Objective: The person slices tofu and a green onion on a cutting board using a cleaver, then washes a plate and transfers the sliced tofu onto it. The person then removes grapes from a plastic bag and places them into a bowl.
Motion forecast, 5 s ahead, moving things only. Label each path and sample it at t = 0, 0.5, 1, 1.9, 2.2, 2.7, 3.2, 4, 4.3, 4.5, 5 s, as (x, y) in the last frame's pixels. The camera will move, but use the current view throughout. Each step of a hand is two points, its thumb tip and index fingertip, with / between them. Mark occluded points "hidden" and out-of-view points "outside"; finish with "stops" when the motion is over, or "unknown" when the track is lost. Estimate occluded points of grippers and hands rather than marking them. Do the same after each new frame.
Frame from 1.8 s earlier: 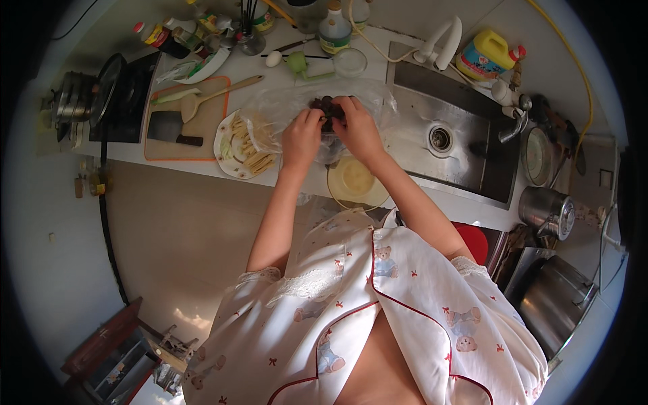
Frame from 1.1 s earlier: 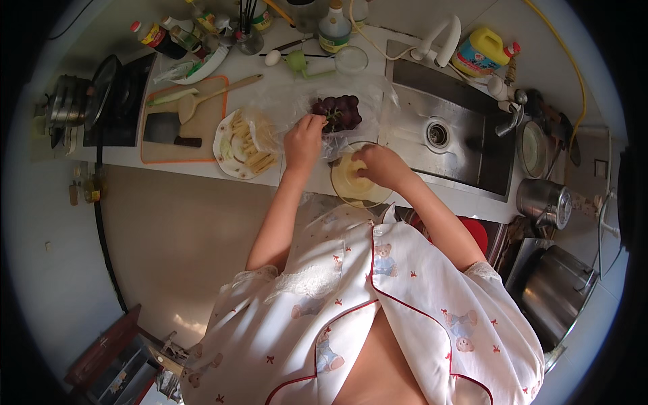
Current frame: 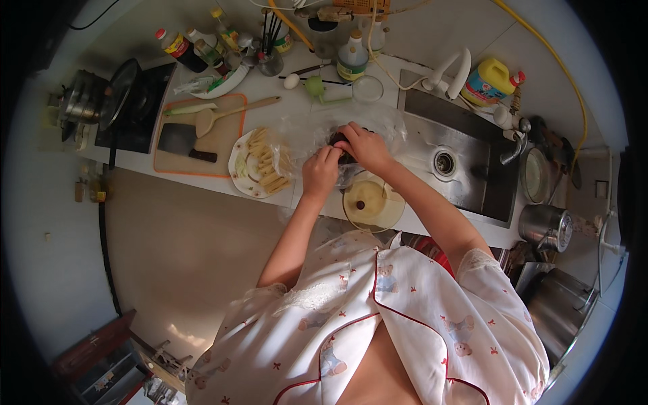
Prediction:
left hand: (336, 154)/(337, 152) (334, 153)/(335, 151) (336, 152)/(336, 150) (338, 156)/(337, 155) (336, 155)/(335, 153) (322, 162)/(320, 162) (327, 153)/(325, 152) (331, 163)/(328, 165) stops
right hand: (336, 144)/(343, 134) (335, 137)/(342, 130) (334, 131)/(345, 128) (332, 137)/(340, 133) (329, 133)/(337, 132) (356, 116)/(361, 132) (352, 170)/(352, 170) (338, 132)/(356, 137) (334, 135)/(350, 134) (331, 138)/(351, 138) (337, 131)/(347, 135)

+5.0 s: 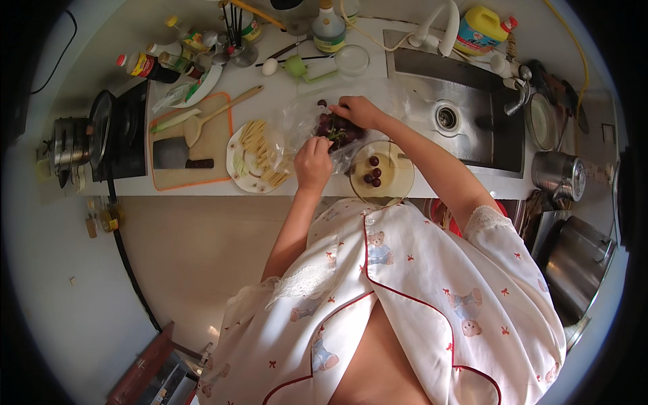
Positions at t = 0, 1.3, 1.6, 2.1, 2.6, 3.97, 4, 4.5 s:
left hand: (328, 143)/(327, 144) (324, 135)/(320, 137) (332, 129)/(327, 130) (318, 135)/(313, 136) (323, 135)/(316, 136) (321, 139)/(314, 140) (321, 139)/(315, 140) (325, 135)/(318, 137)
right hand: (329, 109)/(341, 110) (342, 134)/(343, 123) (351, 130)/(350, 126) (371, 169)/(373, 159) (335, 134)/(340, 124) (348, 130)/(350, 117) (349, 130)/(350, 117) (356, 126)/(361, 124)

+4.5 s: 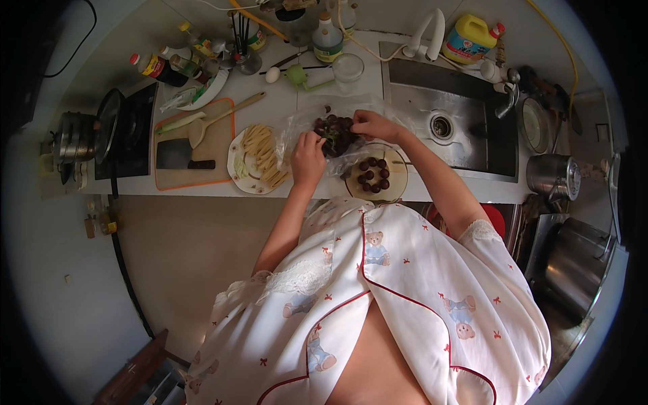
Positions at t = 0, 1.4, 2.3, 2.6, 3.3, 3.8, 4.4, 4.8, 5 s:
bunch of dark red grapes: (335, 134) (326, 135) (323, 141) (323, 141) (321, 139) (322, 137) (322, 127) stops
clear plastic bag: (339, 129) (328, 128) (327, 130) (325, 128) (318, 127) (326, 125) (323, 122) (313, 130) (312, 133)
left hand: (322, 139)/(315, 140) (304, 143)/(302, 141) (302, 157)/(304, 151) (303, 158)/(305, 152) (301, 150)/(299, 145) (301, 145)/(299, 142) (300, 126)/(298, 123) (300, 123)/(299, 119) (302, 119)/(304, 115)
right hand: (351, 131)/(356, 129) (357, 124)/(357, 127) (354, 121)/(348, 118) (336, 120)/(323, 116) (346, 130)/(335, 119) (349, 140)/(356, 123) (351, 139)/(350, 125) (325, 212)/(326, 211) (322, 230)/(325, 229)

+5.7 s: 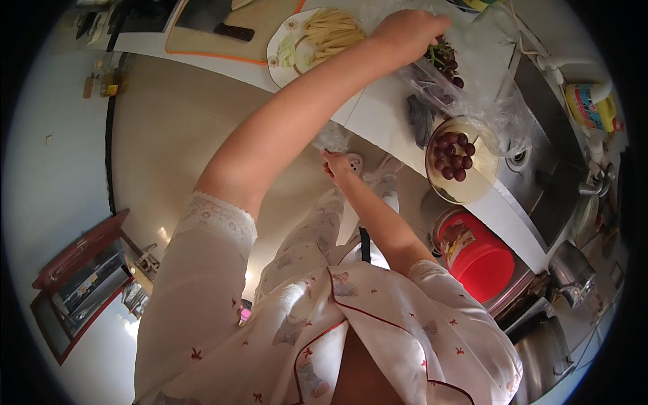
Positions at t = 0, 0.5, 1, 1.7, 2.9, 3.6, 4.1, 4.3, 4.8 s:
bunch of dark red grapes: (442, 61) (445, 64) (439, 65) (443, 67) (458, 76) (464, 79) stops
clear plastic bag: (461, 76) (465, 69) (466, 63) (467, 63) (477, 39) stops
single dark red grape: hidden hidden (503, 177) (517, 164) hidden hidden hidden hidden hidden
left hand: (430, 34)/(431, 33) (430, 40)/(432, 36) (414, 39)/(421, 34) (420, 41)/(426, 39) (432, 79)/(447, 75) (441, 94)/(456, 91) (443, 101)/(454, 96) (444, 94)/(453, 91) (449, 97)/(454, 95)
right hand: (321, 151)/(324, 159) (395, 212)/(381, 216) (498, 193)/(516, 137) (514, 184)/(523, 129) (459, 40)/(469, 8) (459, 48)/(446, 49) (469, 51)/(454, 52) (466, 47)/(453, 51) (453, 44)/(465, 65)

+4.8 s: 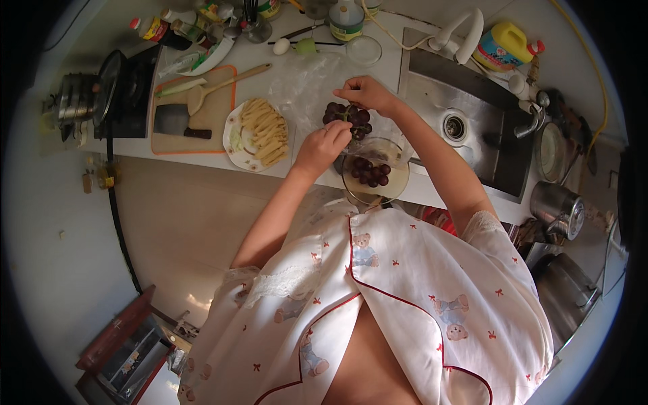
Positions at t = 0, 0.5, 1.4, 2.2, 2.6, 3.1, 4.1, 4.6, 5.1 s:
bunch of dark red grapes: (347, 119) (344, 119) (343, 111) (344, 106) (335, 102) (337, 105) (342, 108) stops
left hand: (342, 135)/(343, 133) (337, 131)/(339, 129) (331, 108)/(318, 106) (337, 106)/(323, 102) (336, 111)/(324, 107) (339, 111)/(328, 110) (327, 109)/(323, 106) (322, 112)/(319, 111) (331, 113)/(329, 111)
right hand: (335, 91)/(352, 100) (354, 107)/(356, 108) (355, 107)/(353, 102) (367, 123)/(366, 119) (344, 95)/(349, 91) (338, 82)/(344, 84) (355, 106)/(350, 110) (330, 101)/(329, 89) (331, 95)/(335, 92)

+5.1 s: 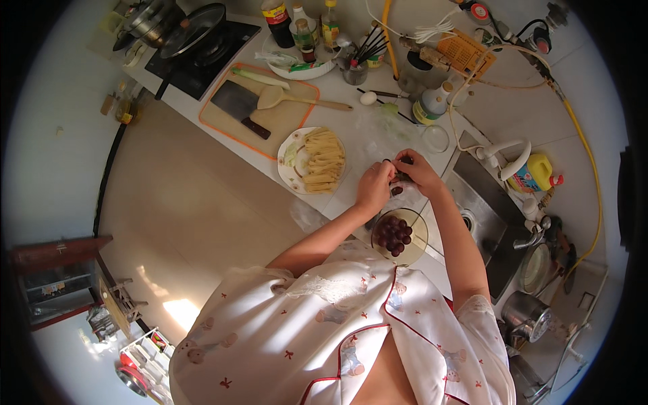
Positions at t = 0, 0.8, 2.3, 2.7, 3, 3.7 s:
bunch of dark red grapes: (398, 175) (398, 176) (388, 177) (388, 177) (390, 176) (385, 182)
clear glass cup: (434, 140) (434, 140) (437, 136) (449, 134) stops
left hand: (388, 175)/(388, 173) (384, 177)/(388, 174) (372, 181)/(369, 175) (375, 181)/(370, 175) (375, 178)/(371, 173) (371, 186)/(371, 186)
right hand: (394, 161)/(396, 160) (402, 148)/(407, 151) (424, 137)/(425, 150) (431, 137)/(455, 137) (428, 141)/(454, 137) (379, 171)/(383, 166)

